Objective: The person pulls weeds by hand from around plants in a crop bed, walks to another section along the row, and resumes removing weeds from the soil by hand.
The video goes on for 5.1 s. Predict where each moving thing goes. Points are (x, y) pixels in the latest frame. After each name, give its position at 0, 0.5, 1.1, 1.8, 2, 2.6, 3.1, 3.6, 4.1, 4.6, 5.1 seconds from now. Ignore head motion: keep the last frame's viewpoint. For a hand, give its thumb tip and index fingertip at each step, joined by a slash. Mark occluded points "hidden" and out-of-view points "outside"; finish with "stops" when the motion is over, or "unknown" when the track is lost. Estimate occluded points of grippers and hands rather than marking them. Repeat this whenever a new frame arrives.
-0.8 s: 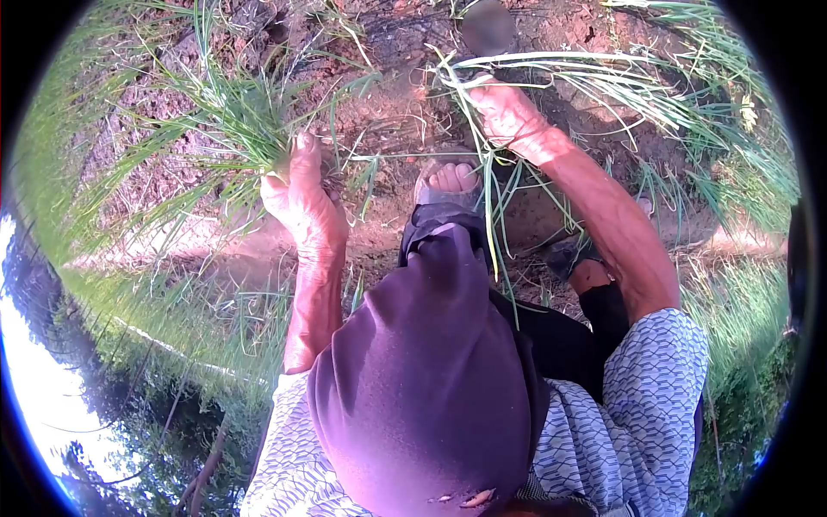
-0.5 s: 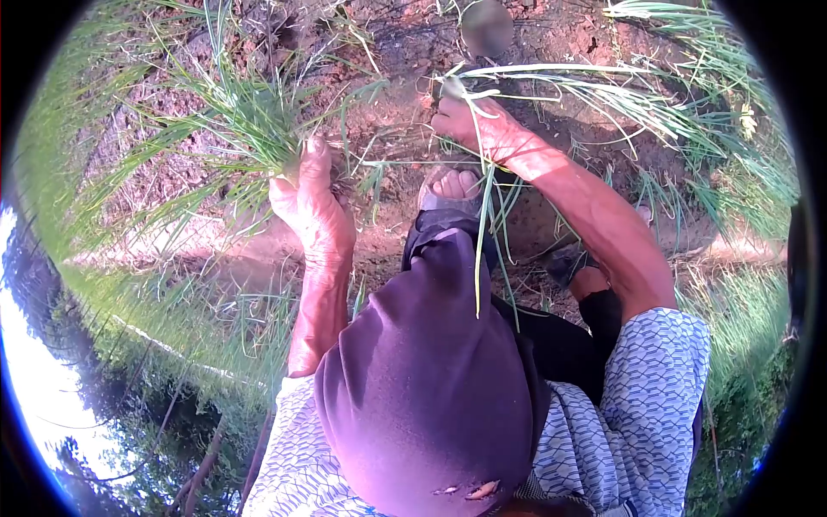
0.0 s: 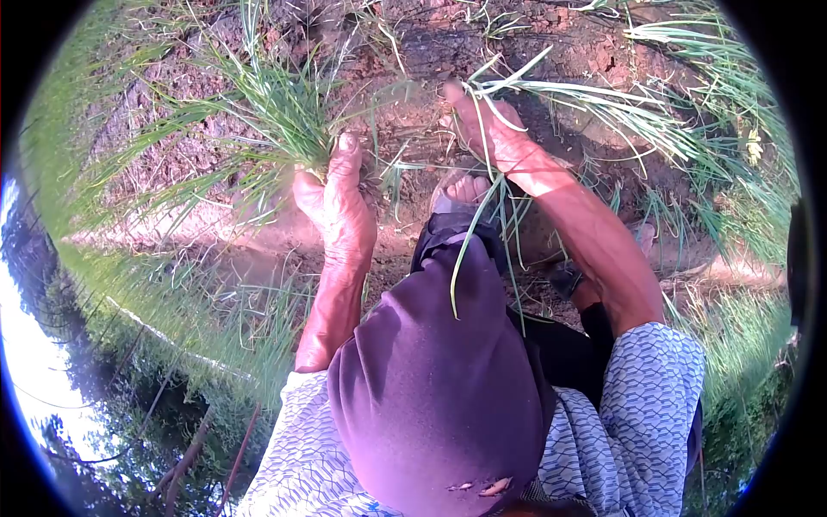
bunch of long grassy weeds: (292, 124) (297, 120) (302, 118) (322, 102) (327, 97) (333, 95) (320, 92) (306, 94) (284, 122) (274, 109) (246, 128)
small handful of leafy weeds: hidden hidden (568, 124) (589, 127) (598, 97) (635, 59) (639, 45) outside outside (559, 60) (488, 33)
left hand: (344, 140)/(330, 134) (348, 135)/(342, 140) (356, 128)/(347, 135) (378, 119)/(370, 126) (382, 120)/(373, 125) (385, 118)/(374, 124) (377, 116)/(369, 122) (362, 118)/(350, 122) (341, 129)/(334, 138) (322, 117)/(335, 131) (291, 132)/(313, 145)
right hand: (455, 98)/(456, 106) (507, 110)/(499, 93) (561, 120)/(557, 111) (583, 128)/(581, 116) (593, 96)/(591, 90) (627, 63)/(633, 62) (635, 46)/(638, 41) outside outside (560, 65)/(560, 60) (491, 45)/(501, 30)

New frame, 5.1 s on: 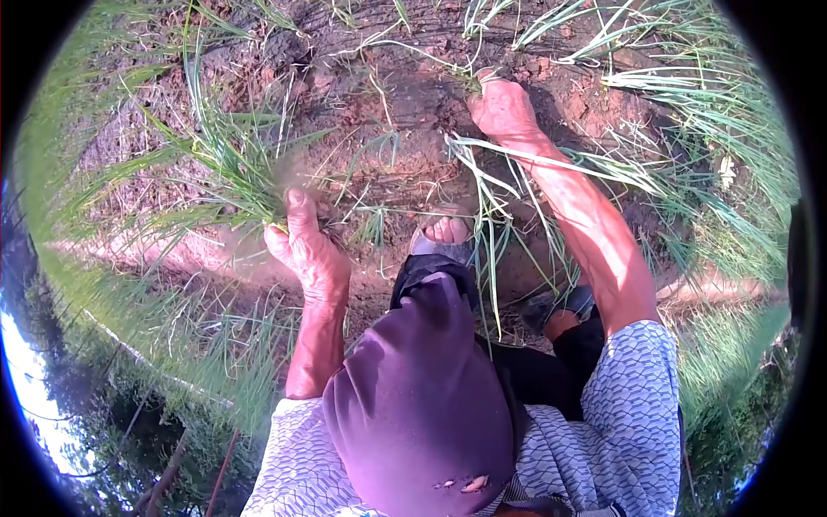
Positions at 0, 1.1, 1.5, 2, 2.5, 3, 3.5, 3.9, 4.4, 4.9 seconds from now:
bunch of long grassy weeds: (248, 181) (270, 172) (264, 176) (275, 168) (269, 165) (277, 159) (297, 142) (534, 27) (738, 95) (589, 19)
small handful of leafy weeds: (473, 85) (475, 112) (442, 108) (535, 107) (510, 130) (527, 162) (530, 176) (657, 165) (702, 159) hidden
left hand: (291, 189)/(310, 201) (309, 188)/(310, 193) (304, 188)/(303, 193) (314, 180)/(312, 185) (309, 172)/(308, 175) (319, 175)/(323, 179) (341, 155)/(344, 160) (553, 90)/(559, 77) (760, 156)/(757, 119) (597, 72)/(579, 85)
right hand: (475, 97)/(485, 82) (493, 138)/(485, 120) (446, 125)/(447, 109) (522, 119)/(528, 125) (540, 133)/(541, 139) (530, 174)/(530, 164) (534, 192)/(542, 190) (651, 112)/(634, 103) (749, 332)/(745, 319) (615, 267)/(617, 260)

